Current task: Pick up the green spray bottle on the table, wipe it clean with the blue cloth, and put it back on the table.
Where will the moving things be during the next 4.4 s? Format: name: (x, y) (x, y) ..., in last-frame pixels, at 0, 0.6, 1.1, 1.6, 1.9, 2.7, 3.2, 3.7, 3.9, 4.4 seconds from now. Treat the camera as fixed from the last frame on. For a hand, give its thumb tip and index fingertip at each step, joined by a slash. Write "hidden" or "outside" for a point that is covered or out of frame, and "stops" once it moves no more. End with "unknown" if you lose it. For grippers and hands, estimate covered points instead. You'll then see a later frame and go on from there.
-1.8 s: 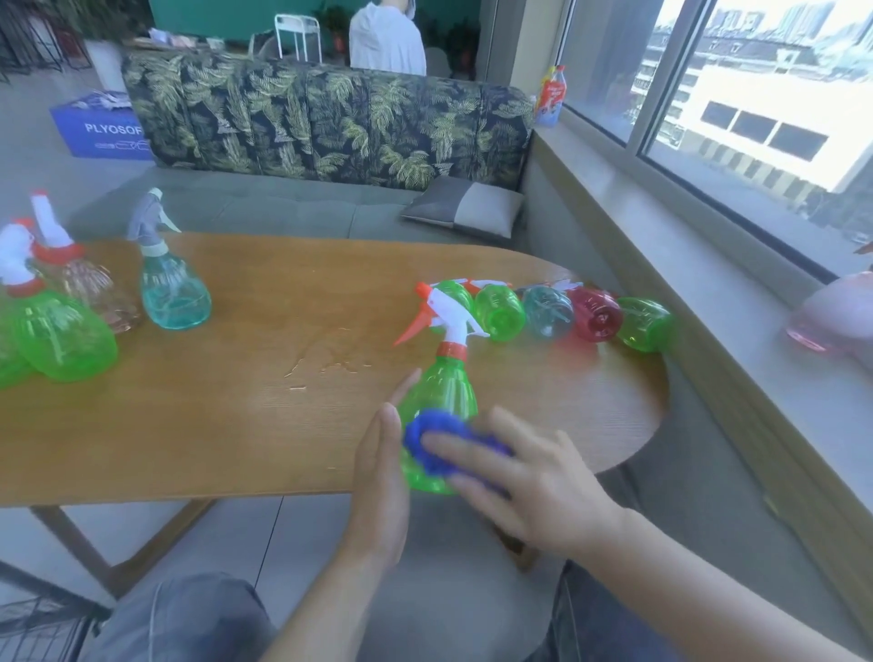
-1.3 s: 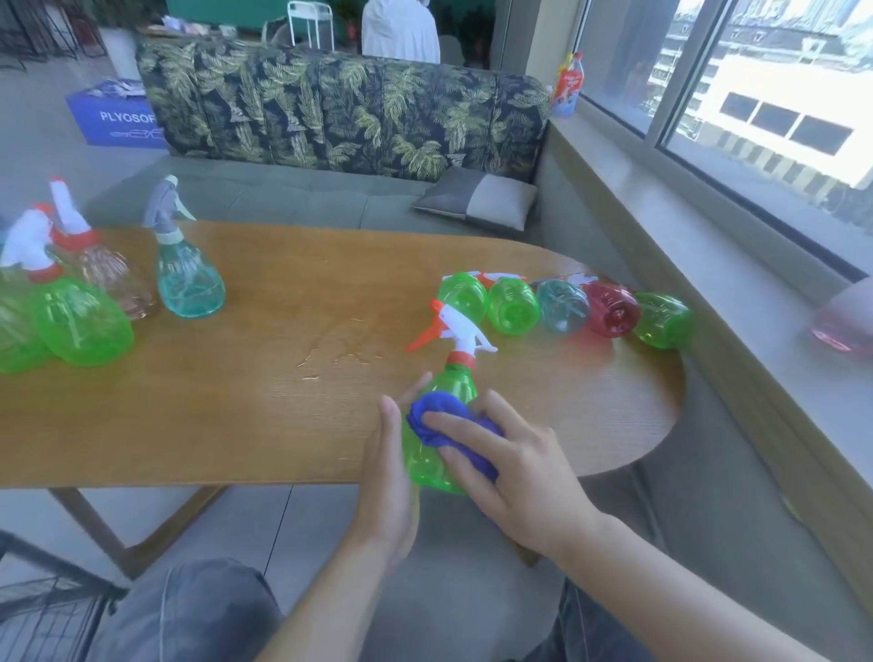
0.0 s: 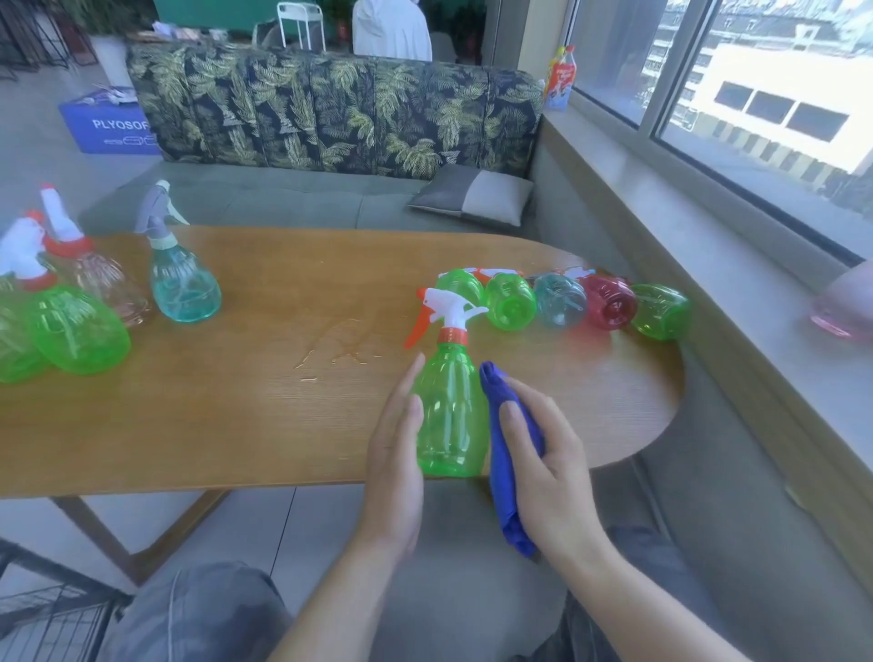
blue cloth: (505, 457) (442, 444) (479, 390) (487, 384) (467, 396) (504, 469) (508, 465) (466, 399) (446, 456) (485, 389)
left hand: (421, 392)/(426, 350) (414, 387)/(426, 353) (416, 390)/(433, 354) (408, 382)/(423, 345) (405, 383)/(417, 350) (456, 410)/(431, 355) (428, 397)/(432, 348) (421, 388)/(429, 353) stops
right hand: (506, 406)/(493, 376) (442, 457)/(420, 433) (469, 374)/(454, 350) (483, 374)/(465, 347) (458, 391)/(442, 367) (503, 414)/(491, 388) (508, 409)/(495, 383) (458, 398)/(444, 374) (444, 471)/(424, 446) (468, 377)/(458, 350)

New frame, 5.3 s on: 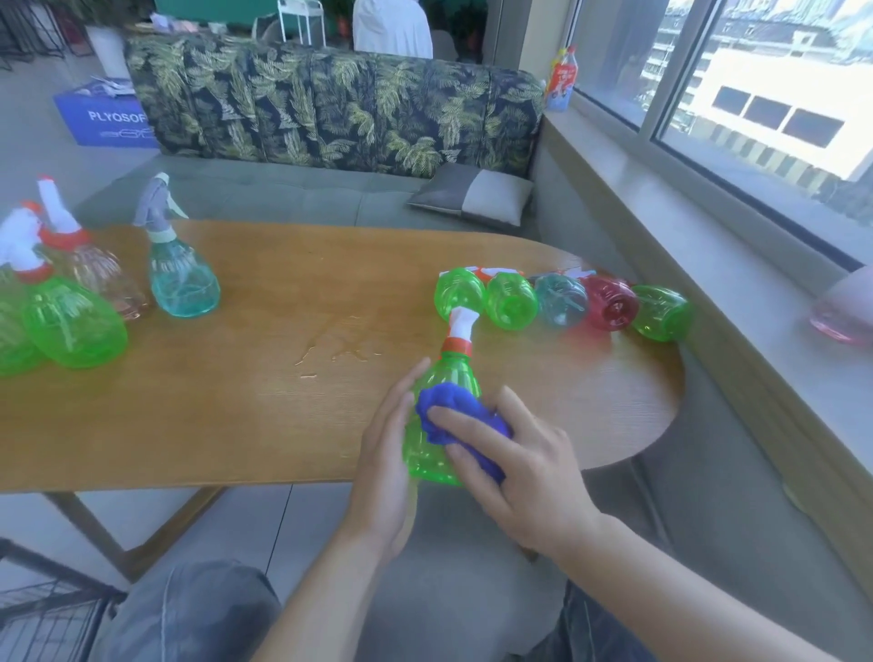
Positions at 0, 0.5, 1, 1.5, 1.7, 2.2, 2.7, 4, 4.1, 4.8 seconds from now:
green spray bottle with white and orange trigger: (446, 399) (441, 392) (451, 387) (458, 396) (450, 398) (455, 383) (442, 391) (455, 392) (456, 393) (441, 392)
blue cloth: (461, 423) (507, 446) (507, 463) (511, 379) (483, 382) (468, 423) (448, 455) (515, 432) (515, 431) (462, 412)
left hand: (415, 392)/(432, 360) (416, 382)/(424, 355) (438, 397)/(427, 346) (433, 389)/(440, 349) (427, 391)/(437, 352) (429, 388)/(435, 351) (416, 392)/(422, 354) (442, 398)/(427, 350) (435, 403)/(425, 347) (416, 393)/(421, 351)
right hand: (455, 428)/(438, 399) (506, 424)/(491, 395) (506, 429)/(496, 398) (506, 357)/(499, 324) (477, 364)/(462, 337) (470, 441)/(446, 413) (448, 464)/(424, 435) (508, 408)/(498, 374) (506, 405)/(499, 371) (455, 416)/(438, 383)

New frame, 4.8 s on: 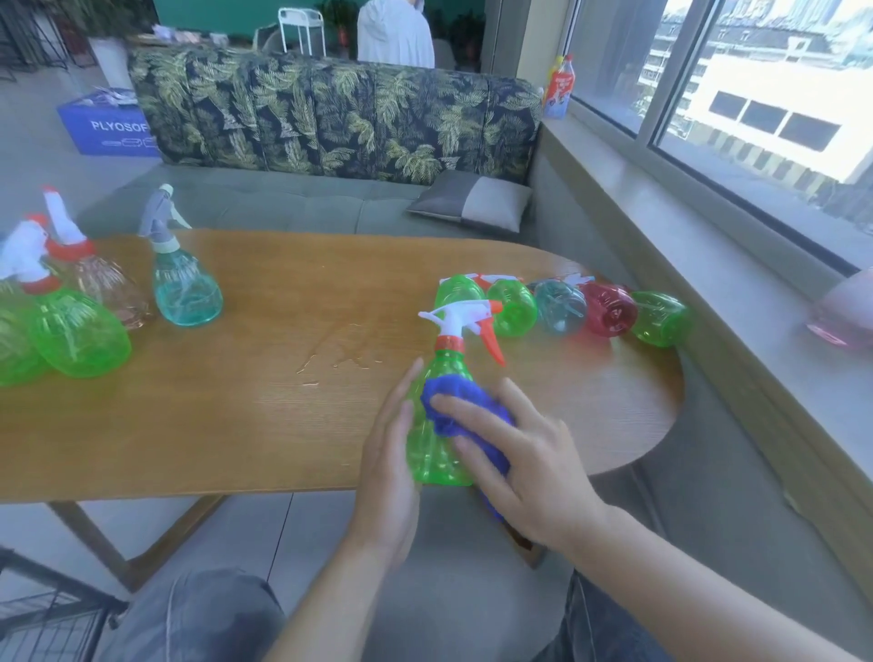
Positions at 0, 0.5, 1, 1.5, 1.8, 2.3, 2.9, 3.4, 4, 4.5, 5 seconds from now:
green spray bottle with white and orange trigger: (445, 399) (460, 399) (432, 379) (437, 389) (441, 389) (452, 393) (458, 402) (462, 404) (447, 389) (448, 396) (446, 389)
blue cloth: (467, 419) (496, 375) (446, 437) (445, 439) (495, 440) (517, 463) (506, 436) (498, 399) (483, 442) (455, 456) (518, 446)
left hand: (420, 400)/(425, 358) (434, 396)/(436, 356) (408, 381)/(411, 342) (409, 396)/(420, 358) (434, 389)/(421, 358) (437, 412)/(433, 357) (440, 410)/(441, 368) (447, 403)/(442, 363) (428, 392)/(424, 352) (424, 398)/(426, 362) (472, 428)/(432, 361)
right hand: (459, 422)/(442, 390) (484, 360)/(470, 328) (442, 453)/(420, 425) (435, 451)/(418, 424) (491, 431)/(472, 400) (513, 430)/(496, 399) (500, 412)/(483, 376) (490, 383)/(474, 345) (483, 451)/(462, 415) (448, 465)/(429, 440) (512, 416)/(497, 381)

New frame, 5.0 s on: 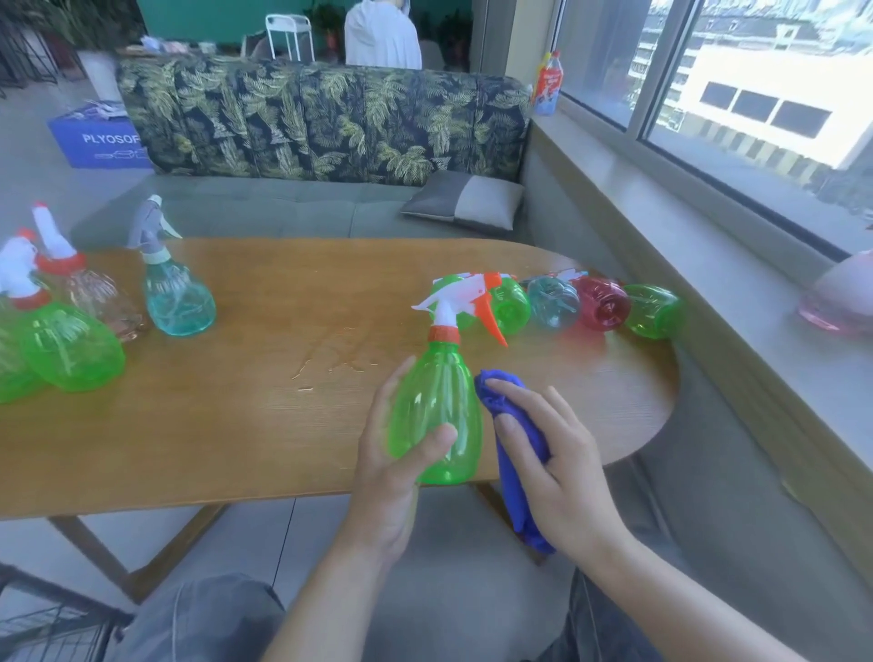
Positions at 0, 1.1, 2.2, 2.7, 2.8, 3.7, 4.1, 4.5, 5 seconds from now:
green spray bottle with white and orange trigger: (439, 389) (447, 391) (459, 399) (447, 397) (448, 399) (455, 387) (450, 390) (441, 388) (460, 403)
blue cloth: (513, 444) (455, 433) (503, 405) (448, 461) (449, 486) (516, 452) (509, 398) (445, 431) (498, 395)
left hand: (466, 427)/(425, 362) (417, 399)/(428, 364) (431, 395)/(441, 360) (422, 399)/(431, 369) (423, 399)/(434, 367) (442, 409)/(434, 351) (422, 395)/(428, 355) (404, 395)/(420, 363) (431, 402)/(444, 368)
right hand: (506, 414)/(490, 380) (451, 443)/(432, 414) (491, 396)/(476, 362) (442, 471)/(421, 445) (440, 497)/(418, 471) (505, 426)/(498, 394) (496, 376)/(490, 340) (436, 439)/(418, 413) (482, 381)/(468, 351)

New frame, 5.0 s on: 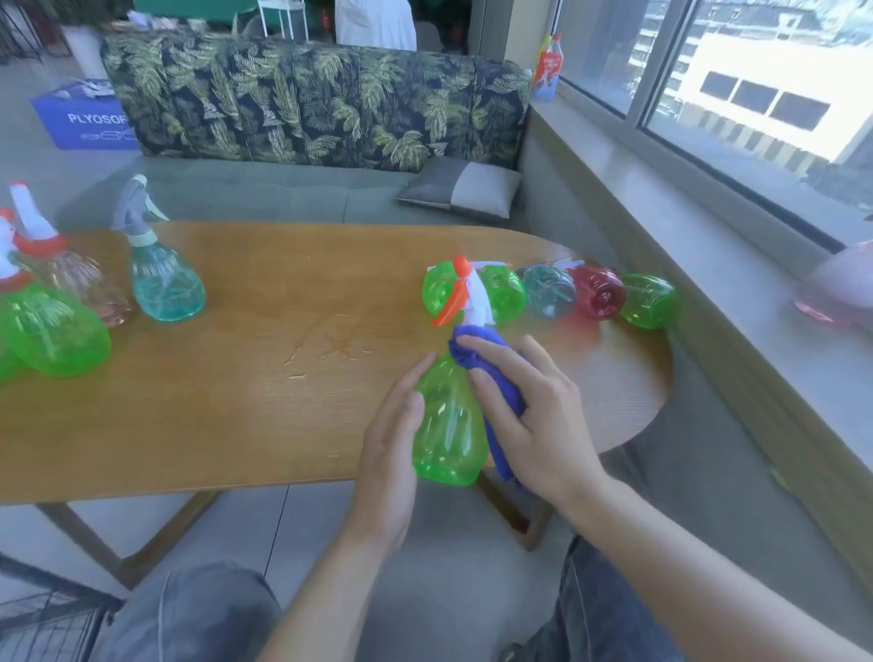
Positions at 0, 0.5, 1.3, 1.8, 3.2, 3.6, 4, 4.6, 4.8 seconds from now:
green spray bottle with white and orange trigger: (453, 390) (443, 381) (437, 380) (449, 380) (436, 384) (445, 391) (456, 394) stops
blue cloth: (491, 382) (477, 399) (495, 412) (495, 409) (449, 434) (509, 343) (509, 322) (512, 313) (505, 322)
left hand: (424, 389)/(437, 355) (414, 381)/(427, 346) (419, 380)/(417, 348) (432, 398)/(426, 342) (398, 374)/(419, 356) (472, 431)/(437, 362) (473, 433)/(445, 359) stops
right hand: (476, 368)/(462, 337) (464, 402)/(450, 365) (487, 403)/(475, 366) (486, 392)/(478, 356) (442, 444)/(425, 417) (487, 341)/(483, 314) (492, 325)/(489, 303) (497, 314)/(490, 296) (491, 327)/(485, 308)

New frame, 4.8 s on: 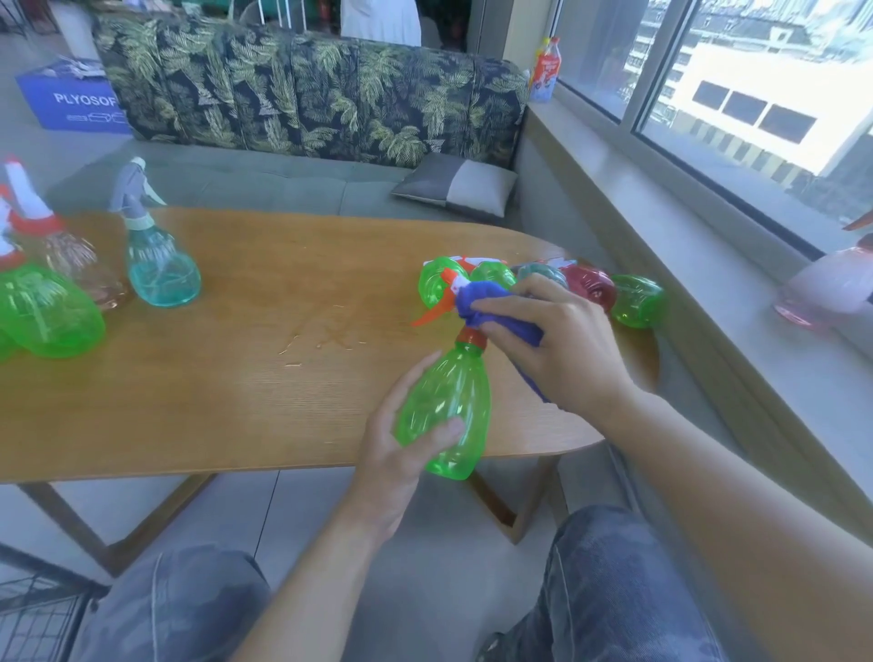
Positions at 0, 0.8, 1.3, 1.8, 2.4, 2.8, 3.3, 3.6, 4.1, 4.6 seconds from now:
green spray bottle with white and orange trigger: (454, 386) (455, 393) (449, 382) (463, 390) (462, 388) (447, 384) (459, 388) (435, 364) (430, 345) (430, 354)
blue cloth: (499, 315) (461, 332) (500, 323) (516, 304) (554, 306) (547, 352) (497, 283) (525, 315) (483, 406) (491, 416)
left hand: (467, 420)/(445, 351) (474, 430)/(452, 359) (461, 421)/(440, 351) (473, 430)/(455, 356) (469, 429)/(452, 353) (458, 420)/(436, 350) (473, 426)/(454, 353) (453, 408)/(424, 334) (428, 372)/(407, 333) (451, 378)/(414, 333)
right hand: (486, 320)/(480, 301) (455, 343)/(447, 323) (482, 325)/(476, 306) (491, 277)/(484, 258) (524, 273)/(512, 260) (510, 319)/(502, 314) (488, 292)/(479, 270) (511, 285)/(507, 268) (471, 367)/(464, 347) (476, 376)/(468, 354)

